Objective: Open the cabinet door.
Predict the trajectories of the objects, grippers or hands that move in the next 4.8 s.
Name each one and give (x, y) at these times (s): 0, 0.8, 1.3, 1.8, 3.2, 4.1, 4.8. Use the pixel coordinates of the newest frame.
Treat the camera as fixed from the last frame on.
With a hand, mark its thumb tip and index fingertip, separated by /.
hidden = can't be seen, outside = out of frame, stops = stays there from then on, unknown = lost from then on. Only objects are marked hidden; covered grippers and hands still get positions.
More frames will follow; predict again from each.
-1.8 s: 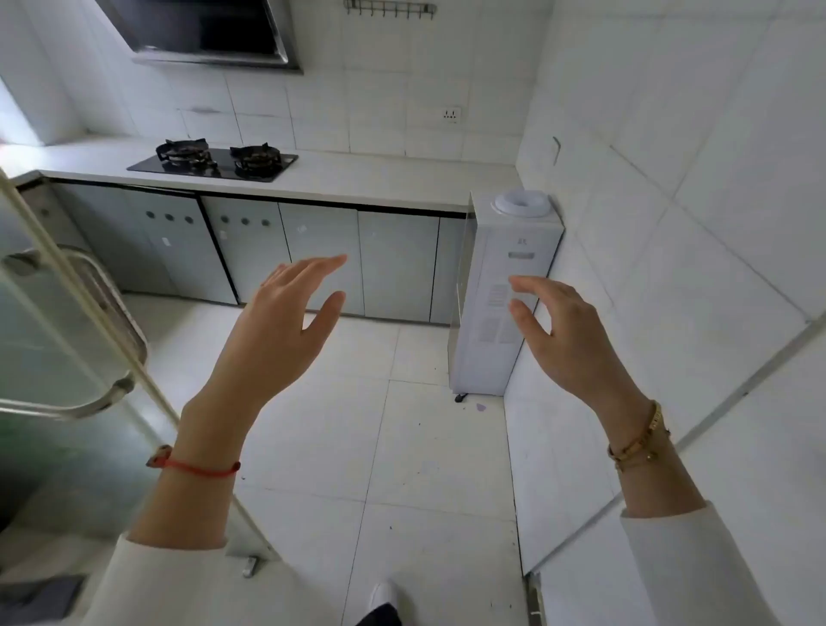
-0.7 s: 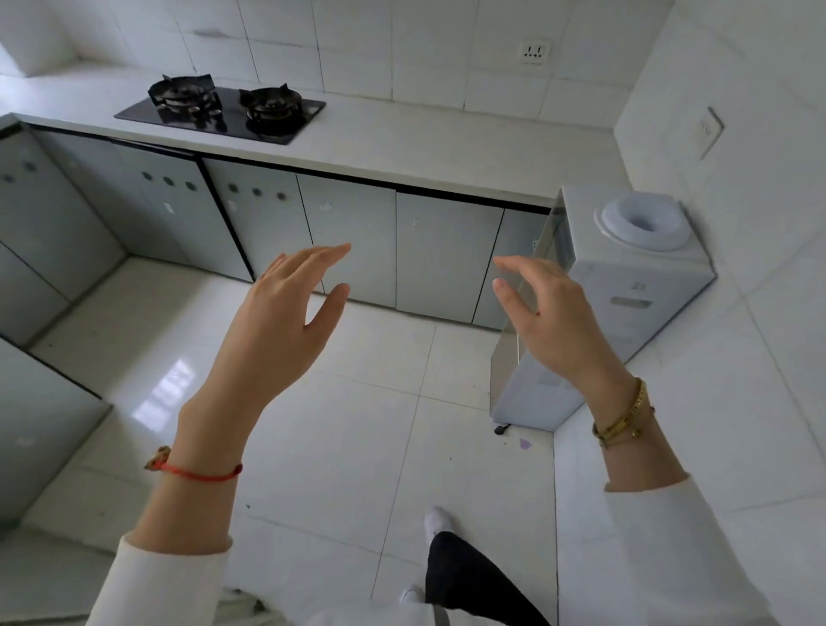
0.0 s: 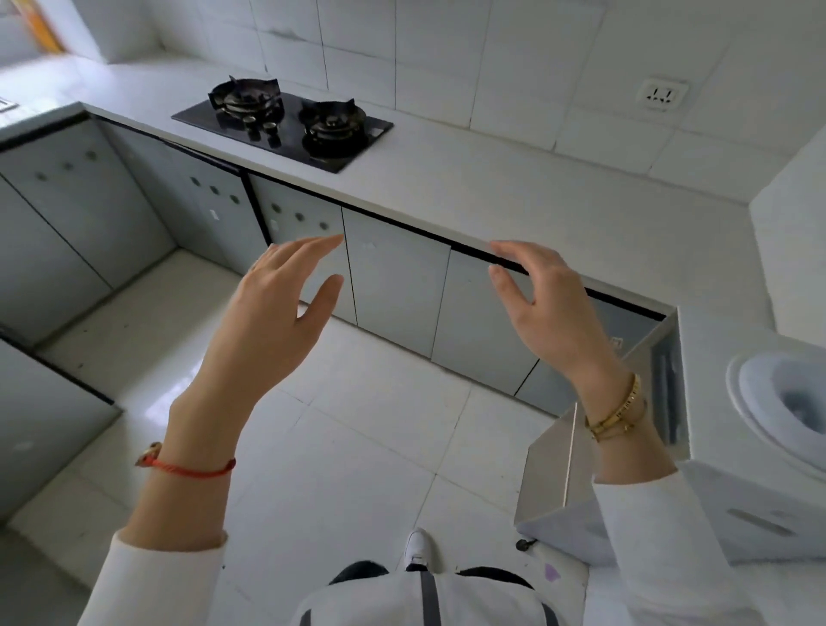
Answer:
left hand: (340, 282)/(340, 240) (329, 137)/(332, 116) (356, 110)/(361, 93) (388, 128)/(393, 115) (405, 290)/(409, 276) (427, 243)/(434, 236) (407, 272)/(409, 260)
right hand: (495, 267)/(493, 244) (418, 142)/(418, 134) (431, 129)/(433, 125) (457, 142)/(458, 137) (438, 286)/(441, 277) (449, 257)/(454, 249) (426, 271)/(427, 260)

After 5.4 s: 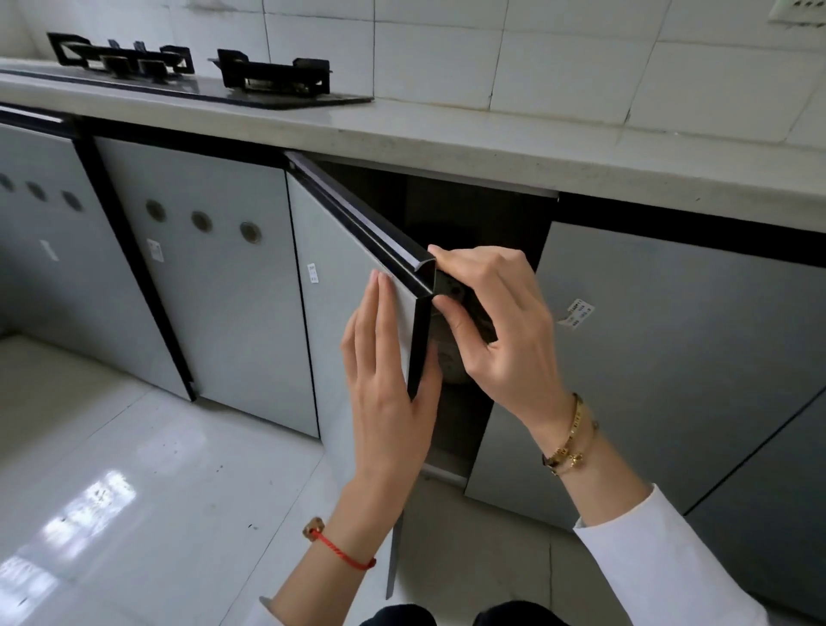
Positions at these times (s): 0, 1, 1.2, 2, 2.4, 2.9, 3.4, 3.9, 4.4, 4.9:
grey cabinet door with black frame: (346, 361) (244, 385) (222, 384) (216, 384) (214, 383) (227, 350) stops
grey cabinet door with black frame: (645, 381) (645, 381) (645, 381) (645, 381) (645, 381) (645, 381) (645, 381) (645, 381) (666, 377) (654, 431)
left hand: (430, 341)/(386, 285) (88, 373)/(10, 316) (33, 362)/outside (23, 384)/outside (83, 363)/(1, 303) (275, 321)/(247, 264) (469, 290)/(461, 240) (542, 261)/(528, 223) (548, 270)/(545, 252) (572, 326)/(572, 311)
right hand: (442, 287)/(439, 250) (54, 324)/(29, 230) outside (9, 314)/outside (62, 307)/(42, 213) (316, 282)/(316, 222) (522, 268)/(532, 221) (577, 245)/(599, 194) (573, 252)/(598, 199) (599, 289)/(627, 231)

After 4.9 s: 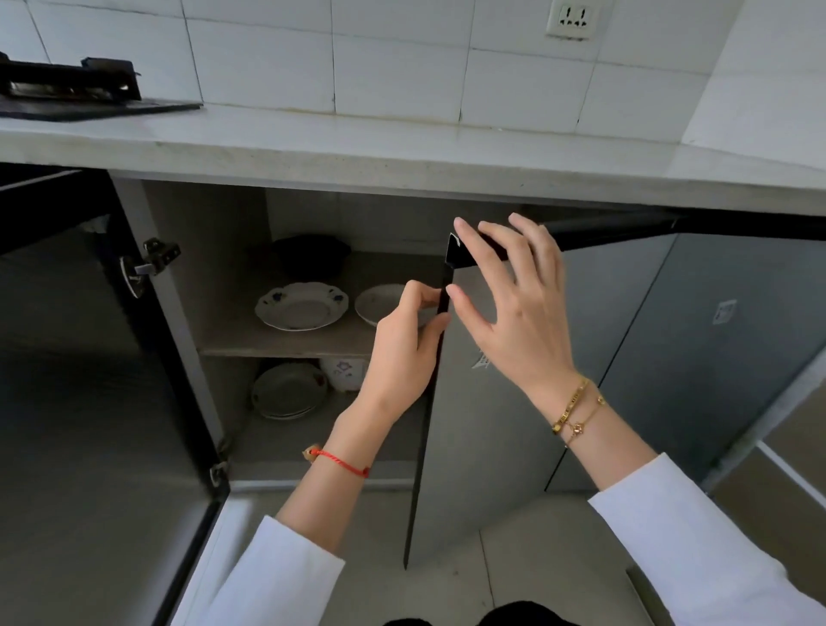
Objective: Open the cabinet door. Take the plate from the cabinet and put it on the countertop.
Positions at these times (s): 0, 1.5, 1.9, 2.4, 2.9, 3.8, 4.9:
grey cabinet door with black frame: (529, 387) (689, 463) (696, 454) (673, 447) (672, 453) (606, 480) (606, 480)
left hand: (446, 313)/(443, 299) outside outside outside outside (400, 382)/(388, 315) (260, 312)/(256, 317)
right hand: (459, 275)/(471, 219) outside outside outside outside (505, 367)/(516, 320) (340, 300)/(345, 303)

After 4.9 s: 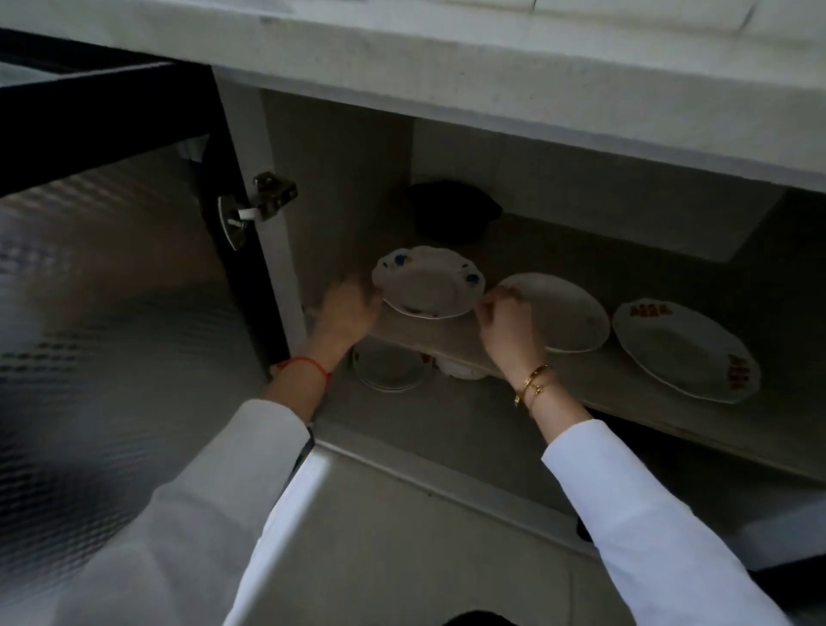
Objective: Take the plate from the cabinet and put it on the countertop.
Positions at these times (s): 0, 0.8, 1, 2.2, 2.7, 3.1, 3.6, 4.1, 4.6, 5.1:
scalloped white plate with blue flowers: (429, 281) (424, 285) (421, 292) (384, 491) (388, 507) (395, 483) hidden hidden hidden hidden
left hand: (376, 290)/(370, 292) (388, 300)/(381, 291) (380, 311)/(378, 295) (310, 550)/(297, 493) (314, 575)/(291, 511) (317, 569)/(289, 499) unknown
right hand: (479, 299)/(483, 302) (464, 311)/(447, 322) (464, 322)/(448, 329) (453, 546)/(458, 544) (461, 567)/(467, 563) (483, 553)/(485, 552) unknown

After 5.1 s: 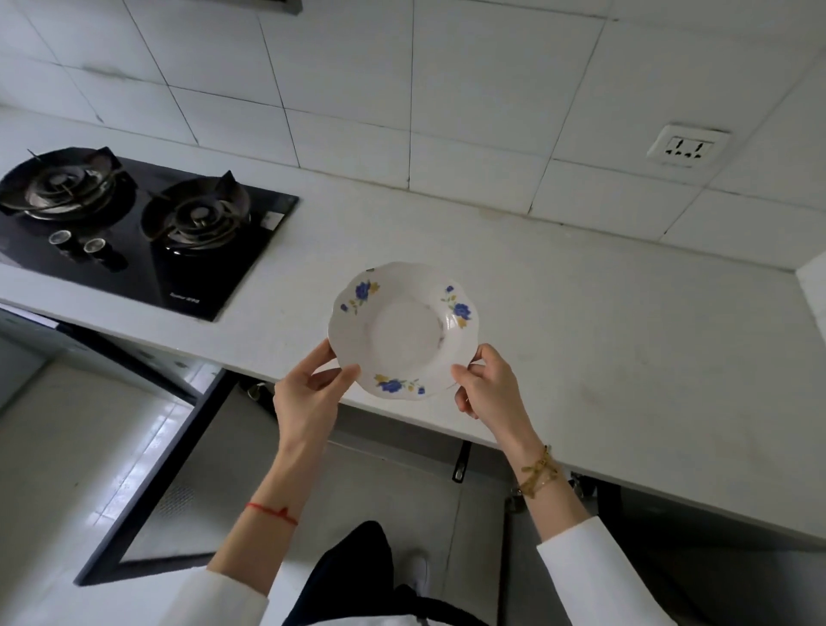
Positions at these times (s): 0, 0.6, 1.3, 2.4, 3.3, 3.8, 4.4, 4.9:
scalloped white plate with blue flowers: (404, 330) (350, 280) (313, 279) (310, 289) stops
left hand: (357, 370)/(342, 335) (311, 301)/(298, 279) (275, 294)/(272, 277) (271, 298)/(254, 281) (290, 300)/(289, 269) (304, 417)/(309, 382) (300, 498)/(307, 464) (352, 460)/(354, 437)
right hand: (456, 370)/(460, 368) (386, 305)/(391, 304) (341, 300)/(346, 302) (337, 307)/(353, 313) (368, 308)/(391, 290) (401, 419)/(427, 390) (411, 503)/(428, 476) (422, 466)/(433, 451)

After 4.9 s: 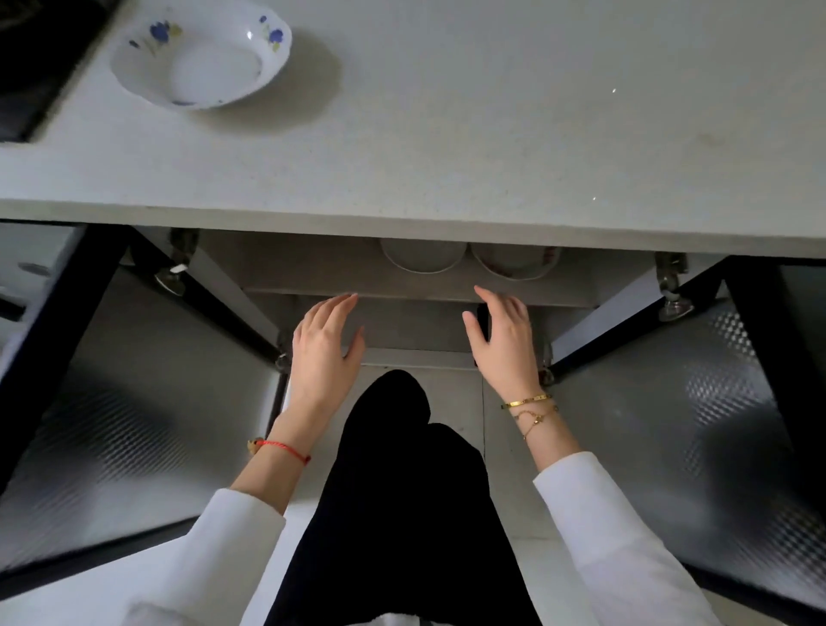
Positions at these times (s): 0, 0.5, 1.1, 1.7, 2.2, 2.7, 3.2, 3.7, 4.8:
round white plate with pink flowers: (423, 253) (423, 253) (423, 253) (419, 255) (411, 287) (404, 315) (398, 305) (381, 351) outside
left hand: (359, 329)/(353, 297) (373, 309)/(370, 288) (378, 251)/(374, 241) (387, 248)/(386, 240) (376, 281)/(380, 271) (369, 310)/(368, 290) (360, 327)/(357, 301) (322, 397)/(316, 356) (330, 34)/outside
right hand: (469, 314)/(478, 293) (455, 301)/(463, 284) (455, 254)/(464, 257) (457, 255)/(461, 257) (455, 284)/(452, 292) (451, 311)/(450, 307) (456, 324)/(455, 317) (471, 383)/(471, 383) (590, 48)/(584, 58)

